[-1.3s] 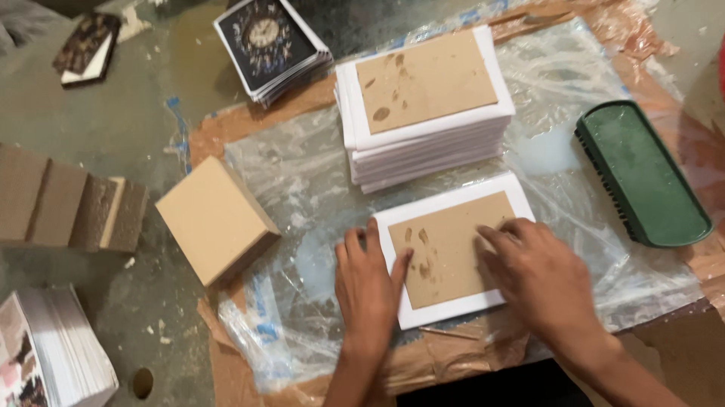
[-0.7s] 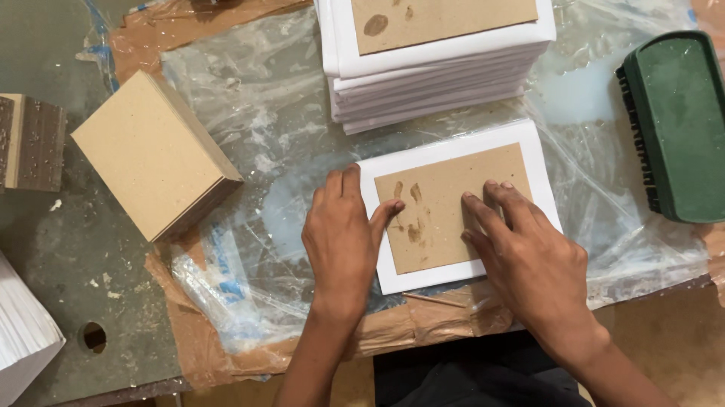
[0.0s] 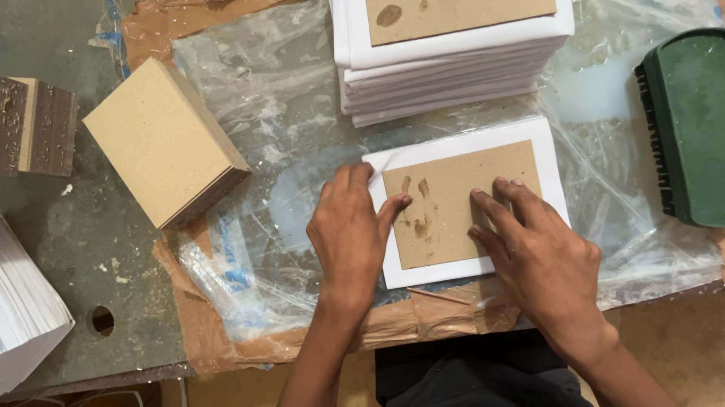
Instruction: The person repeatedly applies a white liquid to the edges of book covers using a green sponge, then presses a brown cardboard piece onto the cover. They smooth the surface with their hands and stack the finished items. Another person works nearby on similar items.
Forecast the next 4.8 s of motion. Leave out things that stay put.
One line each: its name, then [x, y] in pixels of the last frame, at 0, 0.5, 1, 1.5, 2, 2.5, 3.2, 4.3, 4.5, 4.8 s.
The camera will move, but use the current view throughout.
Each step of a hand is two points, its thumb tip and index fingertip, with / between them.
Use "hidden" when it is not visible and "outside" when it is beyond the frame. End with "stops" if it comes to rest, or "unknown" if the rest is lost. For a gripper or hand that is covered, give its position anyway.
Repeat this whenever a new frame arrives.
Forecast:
white cover with glued brown cardboard: [466, 205] [466, 204] [477, 195] outside stops
green glue brush: [696, 127] [696, 127] [696, 127] [696, 127] [683, 122] [600, 193] [397, 227] [706, 169] stops
brown cardboard piece: [156, 141] [156, 141] [156, 141] [156, 141] [156, 141] [156, 141] [156, 141] [473, 186] [483, 222] [468, 220]
left hand: [408, 199]/[367, 170] [382, 169]/[369, 171] [438, 227]/[397, 140] outside [403, 268]/[386, 178] [393, 264]/[385, 193] [547, 355]/[561, 302] [385, 263]/[392, 237] [418, 285]/[438, 251] [420, 287]/[432, 257]
right hand: [476, 229]/[480, 198] [474, 228]/[478, 197] [495, 232]/[506, 192] [648, 258]/[658, 214] [665, 169]/outside [555, 223]/[601, 135] [385, 263]/[416, 192] [628, 260]/[606, 206] [559, 247]/[554, 204] [540, 241]/[548, 206]

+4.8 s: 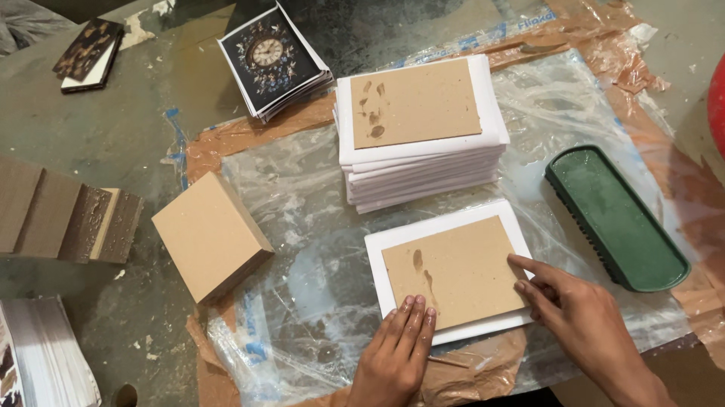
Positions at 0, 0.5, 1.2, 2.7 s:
left hand: [419, 336]/[426, 307] [414, 337]/[427, 306] [396, 267]/[359, 238] [394, 260]/[363, 251]
right hand: [517, 289]/[518, 259] [512, 288]/[512, 260] [452, 295]/[448, 256] [452, 294]/[448, 256]

